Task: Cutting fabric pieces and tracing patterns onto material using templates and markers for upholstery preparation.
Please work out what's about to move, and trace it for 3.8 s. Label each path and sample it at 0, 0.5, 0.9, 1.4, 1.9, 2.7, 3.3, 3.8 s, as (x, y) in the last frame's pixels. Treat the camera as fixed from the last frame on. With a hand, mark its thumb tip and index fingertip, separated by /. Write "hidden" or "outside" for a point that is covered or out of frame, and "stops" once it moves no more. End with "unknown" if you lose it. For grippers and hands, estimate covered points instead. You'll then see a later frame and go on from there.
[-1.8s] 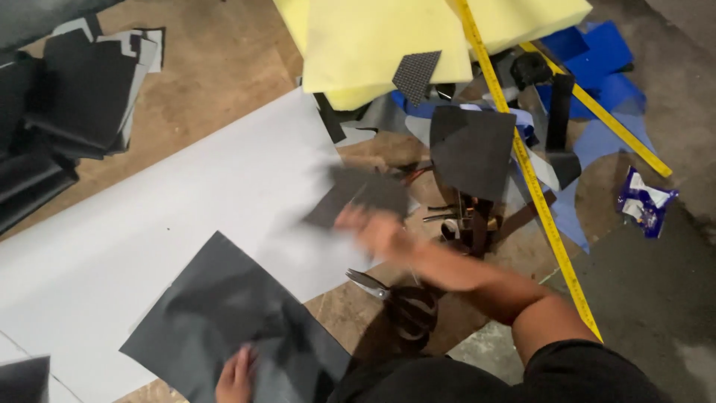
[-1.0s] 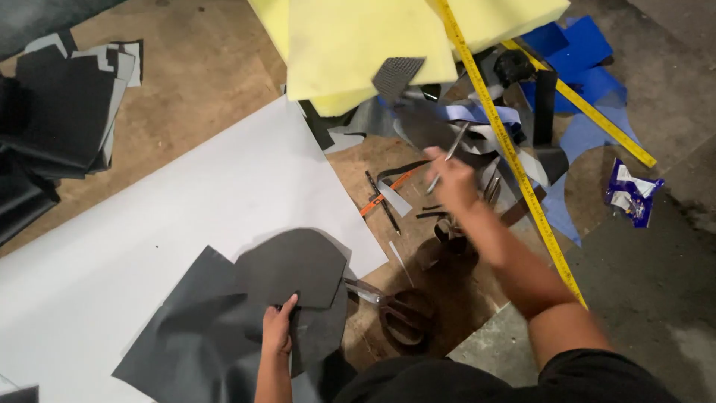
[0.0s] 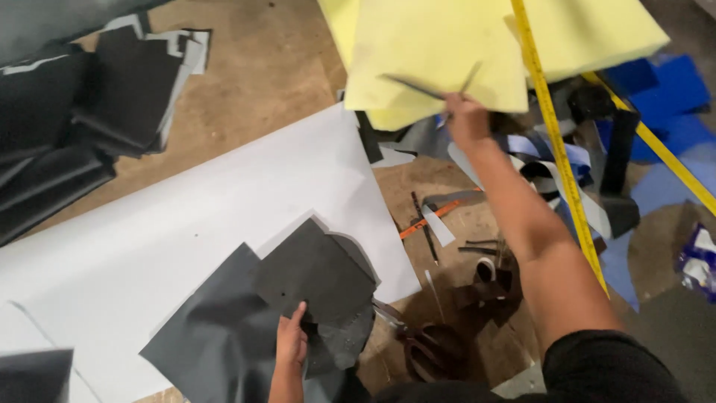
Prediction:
silver marking pen: (463, 90) (412, 126) (420, 109) (428, 91) (452, 93) (493, 97) (526, 77) (520, 83)
rounded dark gray template: (347, 293) (350, 293) (357, 294) (363, 282) (360, 294) (356, 292) (356, 299) (358, 304)
squarish dark gray template: (313, 274) (311, 275) (314, 279) (319, 276) (314, 276) (315, 280) (311, 290) (310, 295)
small textured trapezoid template: (416, 86) (310, 272) (315, 277) (318, 274) (315, 277) (315, 280) (313, 291) (311, 297)
small yellow foam sheet: (436, 50) (436, 50) (439, 50) (442, 49) (443, 45) (446, 38) (438, 50) (415, 54)
large yellow foam sheet: (571, 34) (571, 34) (571, 34) (571, 34) (571, 33) (571, 30) (555, 42) (393, 90)
left hand: (300, 300)/(291, 295) (299, 298)/(290, 296) (309, 304)/(297, 305) (311, 300)/(302, 302) (309, 304)/(302, 306) (308, 306)/(296, 309) (306, 313)/(290, 318) (306, 319)/(293, 324)
right hand: (450, 114)/(439, 106) (398, 138)/(396, 119) outside/(545, 4) (419, 126)/(420, 91) (516, 0)/outside (476, 103)/(487, 96) (501, 91)/(522, 69) (502, 125)/(507, 101)

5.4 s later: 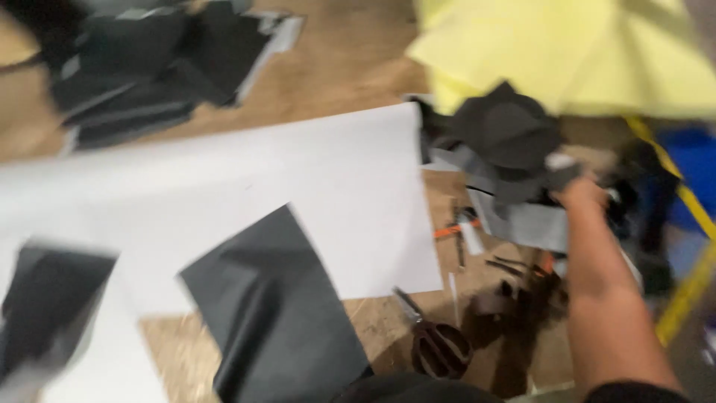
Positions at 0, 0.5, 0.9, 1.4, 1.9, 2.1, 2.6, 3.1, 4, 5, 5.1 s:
silver marking pen: hidden hidden hidden (293, 293) (294, 291) (262, 268) (279, 277) (259, 263) (249, 272) (212, 220) (215, 221)
black rectangular leatherette sheet: (274, 308) (279, 322) (272, 350) (271, 355) (256, 359) (259, 358) (256, 348) (242, 348) (250, 373) (221, 380) (221, 380)
long dark trapezoid template: hidden hidden hidden (254, 315) (247, 292) (241, 296) (247, 299) (228, 291) (179, 361) stops
white-backed fabric roll: (241, 190) (241, 190) (241, 190) (241, 190) (241, 190) (241, 190) (241, 190) (241, 190) (228, 206) (208, 197) (205, 196)
right hand: (550, 193)/(580, 177) (583, 165)/(580, 151) unknown

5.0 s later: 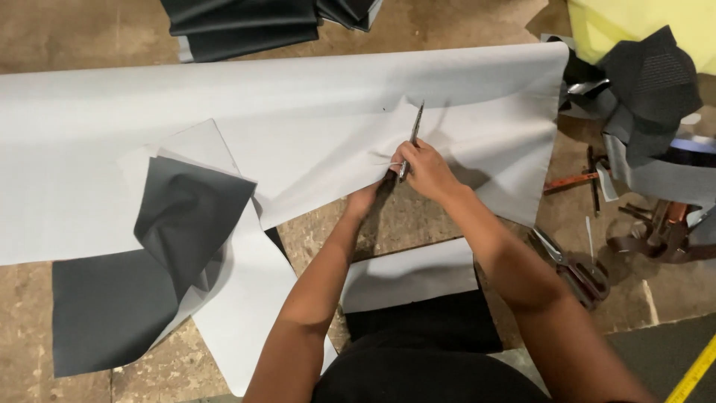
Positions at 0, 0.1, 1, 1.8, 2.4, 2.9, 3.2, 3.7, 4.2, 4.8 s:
silver marking pen: (412, 140) (414, 141) (556, 211) (602, 216) (465, 247) (442, 213) (439, 195) (441, 191) stops
black rectangular leatherette sheet: (416, 297) (416, 297) (416, 298) (412, 288) (409, 265) stops
long dark trapezoid template: (333, 284) (333, 284) (333, 284) (333, 284) (399, 287) (390, 230) (387, 218) (386, 217) (386, 214) (383, 211)
left hand: (395, 173)/(378, 163) (392, 187)/(388, 187) (359, 288)/(341, 256) (340, 253)/(341, 254) (356, 335)/(361, 301) (347, 244)/(348, 234) (343, 227)/(341, 221) (337, 223)/(331, 212) (333, 218)/(326, 212) (332, 215)/(324, 212)
right hand: (392, 168)/(400, 163) (394, 173)/(402, 165) (523, 204)/(550, 204) (581, 212)/(582, 209) (434, 282)/(445, 260) (421, 248)/(428, 224) (421, 233)/(426, 209) (420, 228)/(425, 206) stops

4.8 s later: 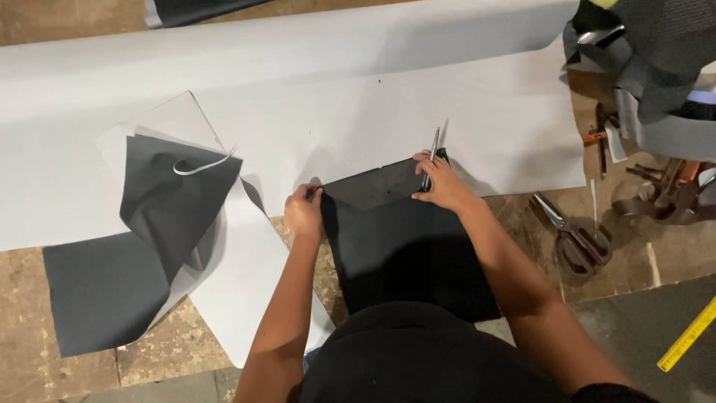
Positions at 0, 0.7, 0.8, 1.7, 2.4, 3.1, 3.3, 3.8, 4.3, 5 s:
silver marking pen: (431, 158) (429, 154) (429, 156) (430, 154) (389, 200) (341, 204) (376, 214) (396, 204) (456, 159) (451, 171)
long dark trapezoid template: (376, 185) (375, 182) (373, 183) (376, 182) (393, 175) (404, 175) (399, 176) (399, 175) (401, 172) (388, 180)
left hand: (322, 190)/(314, 188) (318, 189)/(311, 187) (317, 188)/(310, 186) (327, 181)/(331, 175) (352, 188)/(381, 178) (372, 182)/(375, 180) (361, 182)/(383, 175) (360, 185)/(395, 181) (361, 186)/(396, 179) (356, 185)/(364, 168)
right hand: (410, 198)/(417, 174) (409, 195)/(415, 172) (409, 194)/(415, 172) (410, 195)/(417, 172) (386, 197)/(376, 192) (331, 205)/(332, 203) (367, 214)/(364, 211) (391, 207)/(385, 203) (450, 155)/(445, 153) (436, 174)/(434, 170)

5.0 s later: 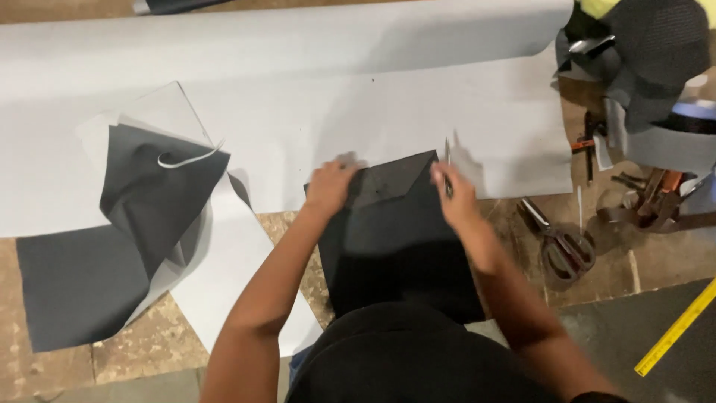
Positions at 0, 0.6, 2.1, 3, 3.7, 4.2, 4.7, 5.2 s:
silver marking pen: (446, 174) (451, 225) (438, 168) (436, 169) (438, 170) (436, 167) (436, 153) (430, 161)
long dark trapezoid template: (383, 181) (394, 239) (380, 191) (378, 191) (379, 192) (375, 189) (375, 186) (379, 183)
left hand: (349, 185)/(358, 167) (347, 273)/(350, 253) (326, 222)/(329, 214) (326, 222)/(329, 214) (327, 223)/(330, 216) (382, 216)/(387, 199) (384, 217)/(392, 194) (372, 206)/(374, 188)
right hand: (431, 177)/(429, 172) (438, 264)/(442, 238) (427, 191)/(425, 180) (427, 189)/(425, 179) (427, 191)/(426, 180) (426, 190)/(426, 176) (421, 149)/(422, 151) (418, 192)/(419, 174)

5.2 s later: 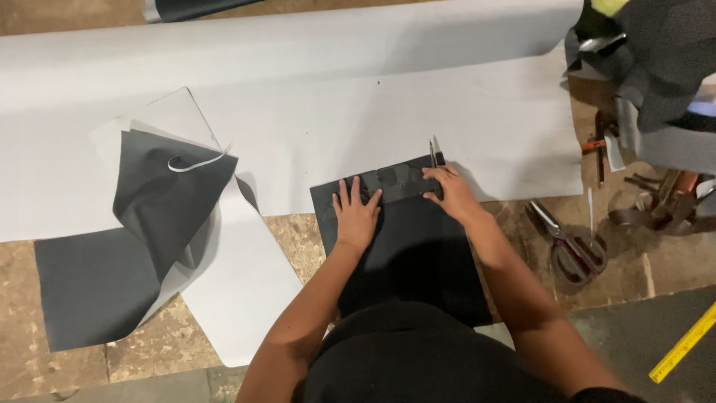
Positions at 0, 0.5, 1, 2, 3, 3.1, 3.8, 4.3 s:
silver marking pen: (434, 165) (435, 167) (435, 168) (442, 161) (337, 194) (327, 198) (433, 150) (453, 229)
long dark trapezoid template: (384, 187) (384, 189) (383, 189) (385, 187) (393, 183) (395, 183) (382, 191) (393, 253)
left hand: (377, 210)/(378, 192) (378, 209)/(381, 195) (378, 210)/(381, 195) (382, 216)/(388, 193) (384, 216)/(387, 199) (385, 215)/(387, 204) (360, 215)/(347, 183) (348, 273)/(345, 255)
right hand: (422, 196)/(423, 178) (425, 195)/(425, 179) (425, 196)/(426, 180) (441, 158)/(432, 156) (333, 191)/(334, 193) (319, 195)/(321, 201) (413, 168)/(422, 155) (428, 273)/(440, 245)

